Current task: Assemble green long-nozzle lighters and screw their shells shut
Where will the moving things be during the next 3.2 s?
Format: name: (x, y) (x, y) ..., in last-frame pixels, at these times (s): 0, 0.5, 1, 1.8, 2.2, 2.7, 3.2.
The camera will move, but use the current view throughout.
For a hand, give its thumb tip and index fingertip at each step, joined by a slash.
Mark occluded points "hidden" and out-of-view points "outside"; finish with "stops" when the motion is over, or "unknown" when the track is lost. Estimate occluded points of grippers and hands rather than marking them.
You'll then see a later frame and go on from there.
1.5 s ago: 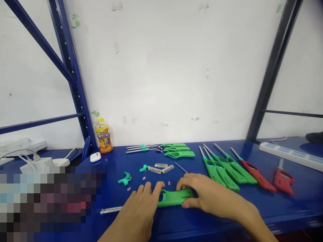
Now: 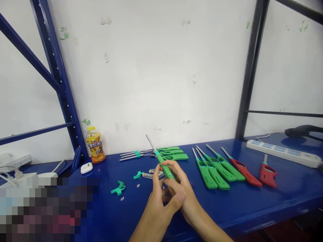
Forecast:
left hand: (181, 190)/(160, 166) (181, 187)/(164, 169) (180, 187)/(164, 169) (180, 187)/(160, 167) (180, 188)/(162, 168) (180, 187)/(161, 173) (180, 186)/(163, 173)
right hand: (165, 181)/(162, 166) (162, 182)/(161, 170) (164, 184)/(161, 173) (162, 183)/(160, 171) (165, 184)/(160, 173) stops

